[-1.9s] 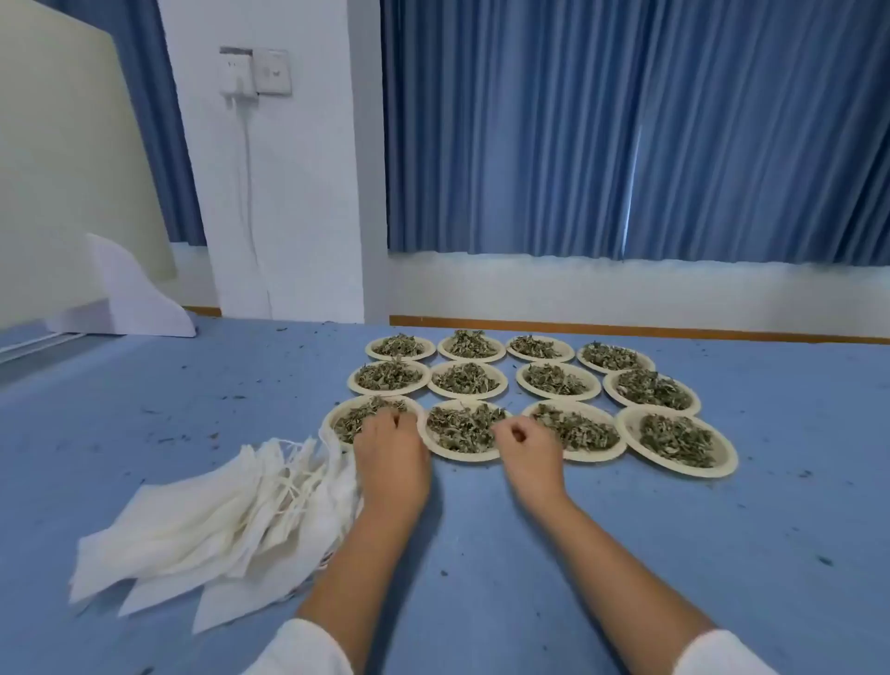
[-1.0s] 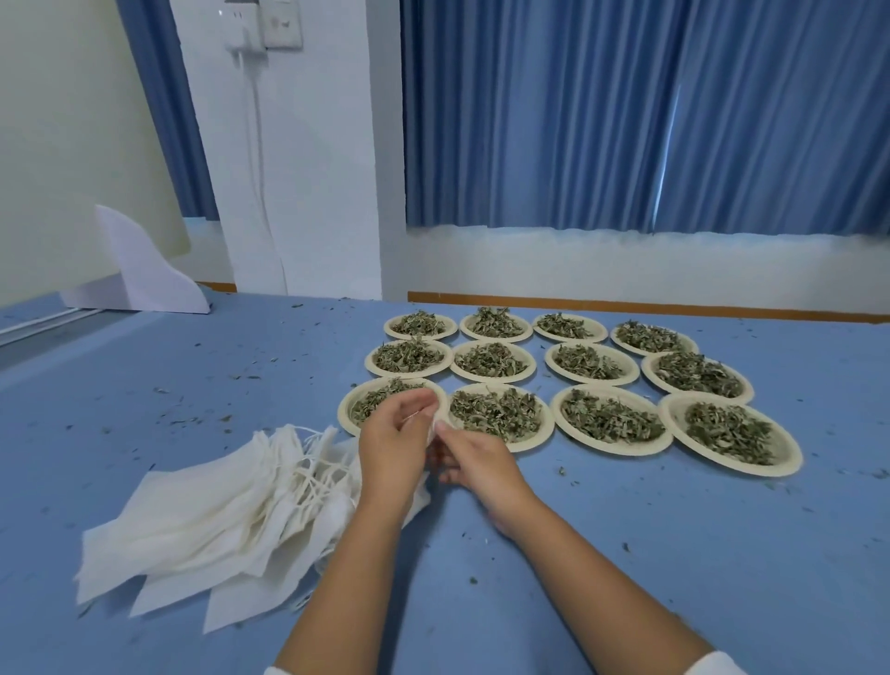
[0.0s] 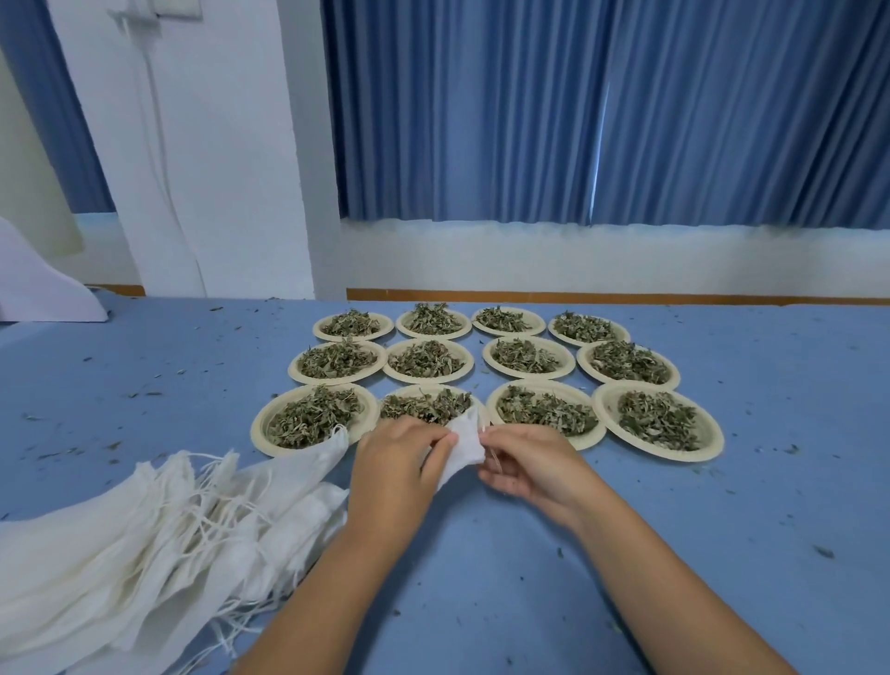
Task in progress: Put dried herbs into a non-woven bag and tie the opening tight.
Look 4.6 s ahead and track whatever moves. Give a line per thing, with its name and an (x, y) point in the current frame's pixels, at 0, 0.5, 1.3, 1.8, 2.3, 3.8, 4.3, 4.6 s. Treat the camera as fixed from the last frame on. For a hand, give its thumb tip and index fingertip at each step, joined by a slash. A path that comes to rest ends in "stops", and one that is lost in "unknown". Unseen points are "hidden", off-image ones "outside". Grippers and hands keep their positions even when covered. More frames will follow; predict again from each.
white non-woven drawstring bag: (460, 445) (457, 445) (425, 452) (409, 468) (387, 463) (446, 439) (459, 440) (455, 459)
paper plate of herbs: (431, 411) (431, 411) (431, 411) (426, 417) (441, 445) (504, 514) stops
dried green herbs: (428, 406) (428, 406) (428, 406) (426, 409) (442, 440) (493, 495) (497, 423) (476, 430)
left hand: (448, 437)/(449, 439) (434, 426)/(439, 431) (402, 434)/(408, 416) (396, 427)/(414, 438) (367, 402)/(369, 436) (430, 445)/(434, 439) (447, 432)/(451, 439) (449, 439)/(464, 434)
right hand: (474, 438)/(467, 445) (481, 437)/(476, 447) (465, 411)/(449, 406) (479, 435)/(452, 436) (487, 474)/(465, 472) (483, 488)/(470, 473) (494, 412)/(497, 397) (476, 421)/(472, 410)

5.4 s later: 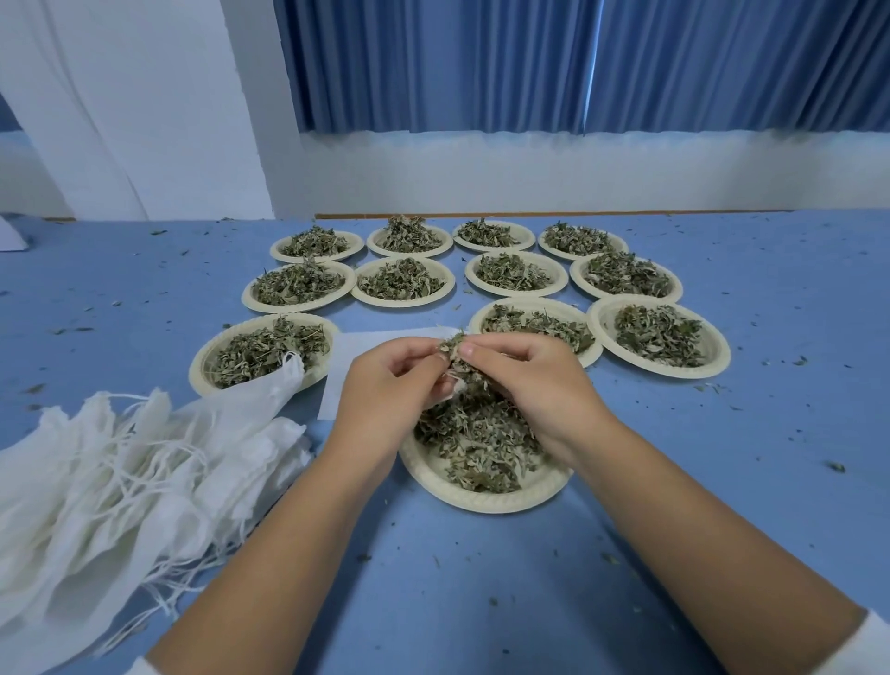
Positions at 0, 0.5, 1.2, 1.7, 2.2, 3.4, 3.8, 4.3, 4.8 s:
white non-woven drawstring bag: (359, 353) (461, 364) (447, 359) (451, 356) (441, 339) (458, 377) stops
dried green herbs: (463, 369) (476, 375) (479, 444) stops
left hand: (441, 359)/(452, 350) (452, 356)/(464, 353) (433, 356)/(441, 357) (433, 356)/(442, 357) (461, 365)/(474, 361) (446, 362)/(456, 366) (445, 361)/(465, 358) (448, 354)/(461, 350) (440, 351)/(454, 344)
right hand: (456, 348)/(454, 343) (464, 368)/(462, 359) (483, 362)/(486, 326) (478, 354)/(482, 331) (466, 378)/(473, 372) (475, 379)/(461, 354) (454, 373)/(455, 366) (461, 373)/(461, 365) (450, 371)/(458, 372)

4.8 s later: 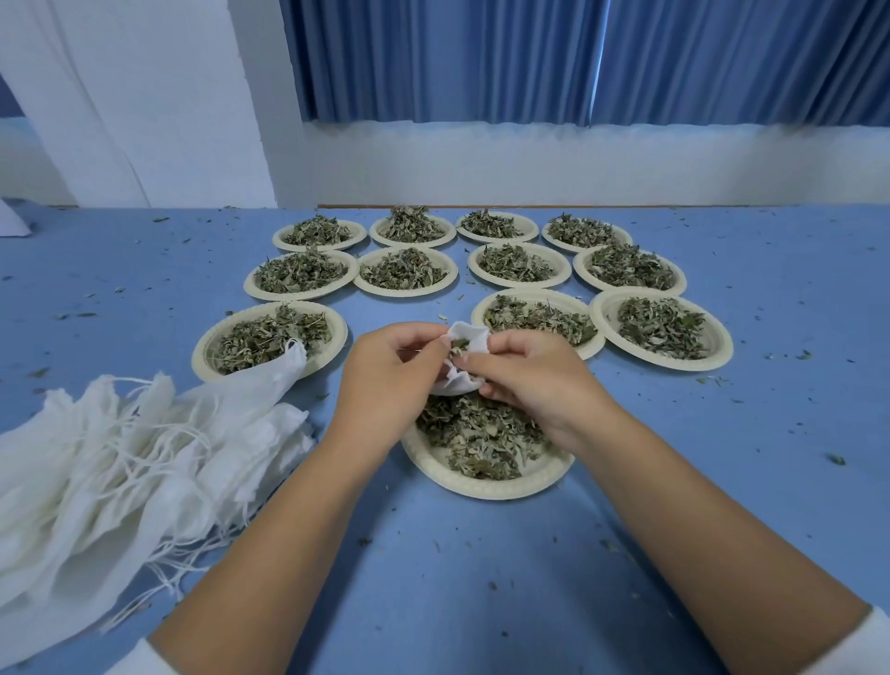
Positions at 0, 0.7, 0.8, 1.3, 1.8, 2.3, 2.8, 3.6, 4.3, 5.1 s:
white non-woven drawstring bag: (463, 359) (448, 350) (453, 355) (443, 345) (416, 332) (453, 378) (447, 376) (476, 354) (477, 356) (458, 349)
dried green herbs: (483, 433) (466, 423) (467, 418) (512, 381) (511, 374) (481, 352) (463, 360) (480, 356) (475, 360) (479, 426)
left hand: (442, 339)/(456, 332) (427, 333)/(437, 327) (431, 336)/(442, 333) (421, 331)/(430, 327) (390, 320)/(400, 315) (443, 341)/(453, 336) (438, 339)/(449, 336) (453, 344)/(463, 334) (449, 350)/(468, 335) (432, 338)/(440, 330)
right hand: (452, 360)/(460, 361) (448, 433)/(445, 387) (453, 431)/(449, 392) (485, 375)/(487, 346) (485, 368)/(490, 336) (466, 342)/(486, 324) (465, 344)/(458, 338) (460, 370)/(466, 365) (461, 354)/(471, 351) (474, 346)/(484, 345)

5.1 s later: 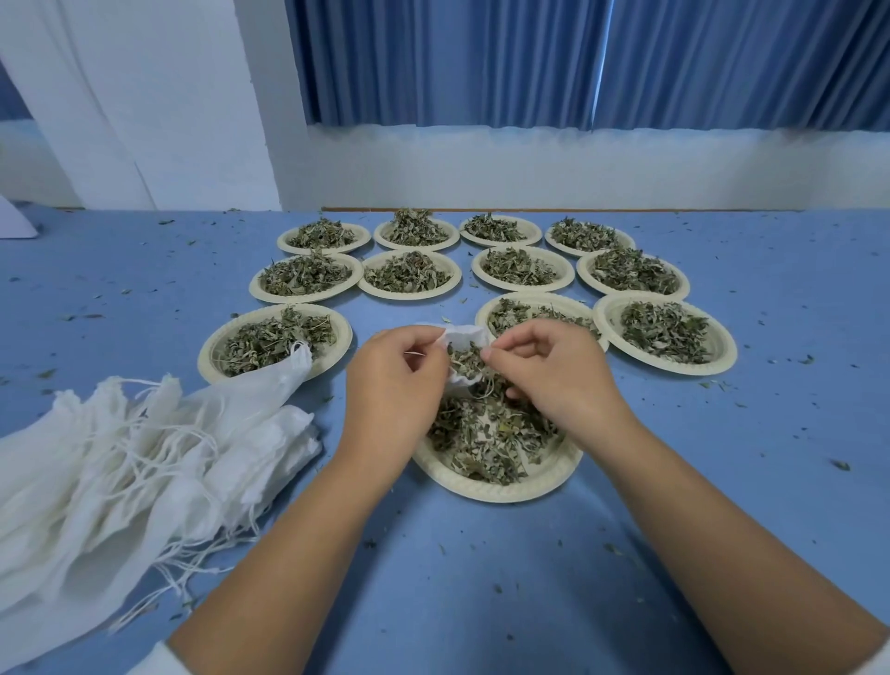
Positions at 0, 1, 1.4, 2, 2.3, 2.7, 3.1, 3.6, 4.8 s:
white non-woven drawstring bag: (463, 352) (451, 352) (456, 356) (458, 359) (456, 362) (459, 381) (452, 377) (453, 372) (456, 356)
dried green herbs: (484, 429) (484, 429) (479, 431) (487, 429) (514, 392) (483, 349) (468, 349) (476, 357) (469, 366)
left hand: (438, 341)/(446, 333) (422, 336)/(436, 329) (431, 338)/(438, 332) (431, 343)/(442, 340) (435, 337)/(442, 343) (451, 342)/(458, 350) (440, 341)/(445, 341) stops
right hand: (479, 349)/(488, 349) (489, 370)/(490, 364) (470, 453)/(471, 407) (474, 450)/(463, 414) (481, 400)/(477, 375) (464, 339)/(496, 318) (468, 343)/(468, 338) (462, 356)/(475, 357) (468, 352)/(473, 354)

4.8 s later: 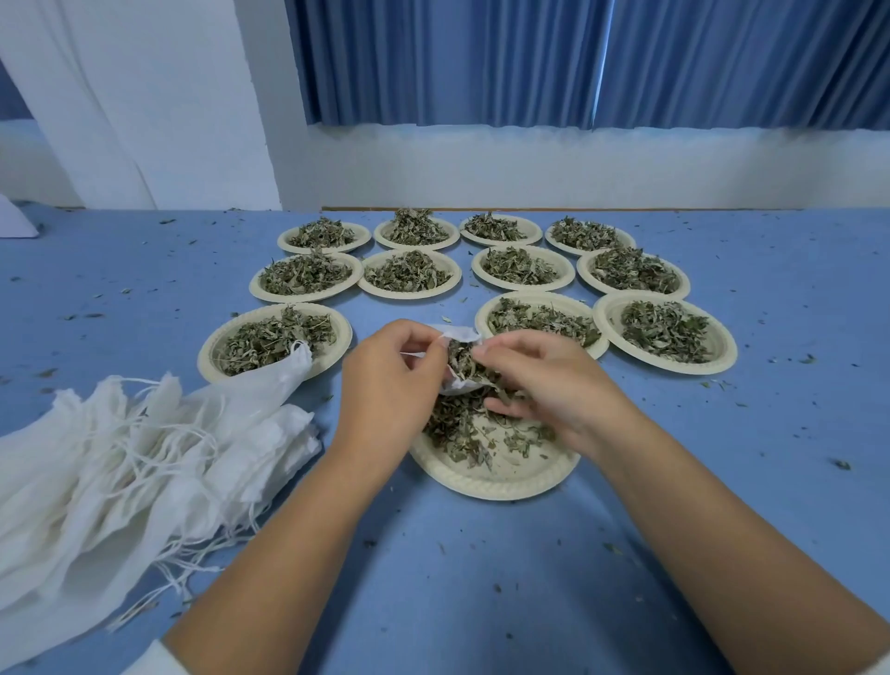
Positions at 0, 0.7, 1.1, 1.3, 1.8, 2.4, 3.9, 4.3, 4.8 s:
white non-woven drawstring bag: (456, 355) (454, 353) (454, 352) (457, 353) (458, 351) (455, 350) (427, 344) (437, 351) (454, 353)
dried green herbs: (469, 365) (469, 371) (473, 421) (473, 421) (473, 421) (473, 421) (465, 419) (474, 424) (474, 424)
left hand: (440, 338)/(447, 344) (448, 342)/(452, 347) (430, 334)/(438, 341) (439, 334)/(445, 338) (432, 333)/(439, 338) (426, 335)/(433, 338) (396, 309)/(404, 327) (412, 317)/(418, 331) (430, 323)/(437, 336)
right hand: (467, 351)/(473, 353) (466, 351)/(466, 362) (480, 387)/(491, 361) (474, 352)/(492, 332) (481, 327)/(479, 332) (481, 352)/(481, 356) (443, 398)/(458, 371) (453, 368)/(439, 355) (482, 357)/(474, 367)

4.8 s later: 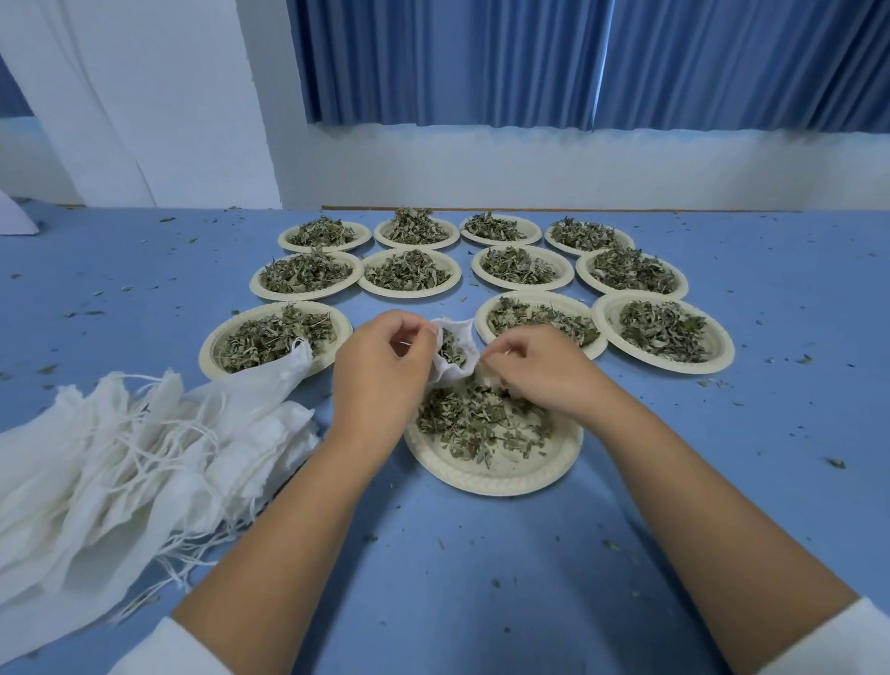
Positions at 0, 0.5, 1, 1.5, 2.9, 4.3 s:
white non-woven drawstring bag: (453, 351) (450, 348) (451, 347) (368, 363) (454, 355) (352, 363)
dried green herbs: (477, 420) (462, 416) (503, 334) (488, 365) (474, 422) (468, 367)
left hand: (430, 322)/(437, 334) (427, 320)/(431, 330) (426, 321)/(430, 330) (462, 343)/(465, 346) (439, 338)/(448, 346) (444, 332)/(451, 341)
right hand: (482, 356)/(473, 365) (451, 419)/(441, 396) (497, 347)/(501, 332) (473, 368)/(465, 339) (449, 460)/(460, 410) (464, 346)/(464, 338)

